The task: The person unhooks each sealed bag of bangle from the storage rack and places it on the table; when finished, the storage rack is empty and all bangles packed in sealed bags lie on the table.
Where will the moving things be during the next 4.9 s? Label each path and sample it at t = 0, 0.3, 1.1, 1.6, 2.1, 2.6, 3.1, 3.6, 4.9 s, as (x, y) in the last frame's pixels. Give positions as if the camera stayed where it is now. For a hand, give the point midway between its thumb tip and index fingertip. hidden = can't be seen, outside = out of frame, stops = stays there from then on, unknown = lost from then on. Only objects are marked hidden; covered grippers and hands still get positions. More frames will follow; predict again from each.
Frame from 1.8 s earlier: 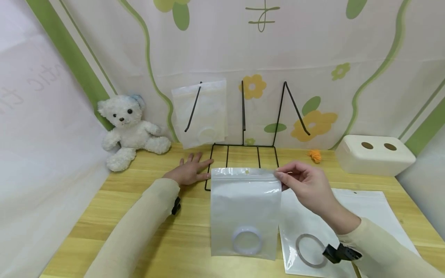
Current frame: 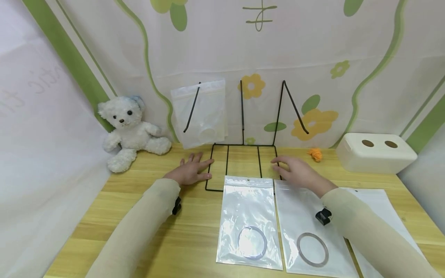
right hand: (273, 166) (277, 158) (277, 159) unknown

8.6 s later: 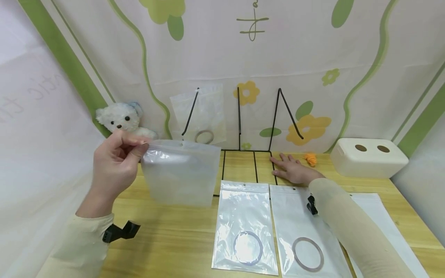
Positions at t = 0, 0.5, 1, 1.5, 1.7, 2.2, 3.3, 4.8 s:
sealed bag with white bangle: (181, 173) (173, 196) (183, 207) (189, 213) (188, 215) (190, 221) stops
left hand: (141, 147) (130, 171) (156, 168) (172, 168) (175, 172) (178, 181) (176, 173) (173, 97)

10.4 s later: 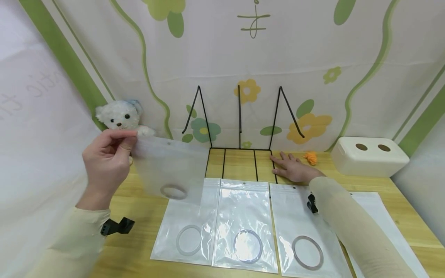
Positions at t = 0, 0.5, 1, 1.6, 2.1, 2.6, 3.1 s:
sealed bag with brown bangle: (171, 171) (126, 189) (110, 210) (130, 207) (135, 210) (140, 213) (141, 213)
left hand: (132, 135) (78, 153) (81, 169) (111, 165) (125, 169) (131, 177) unknown

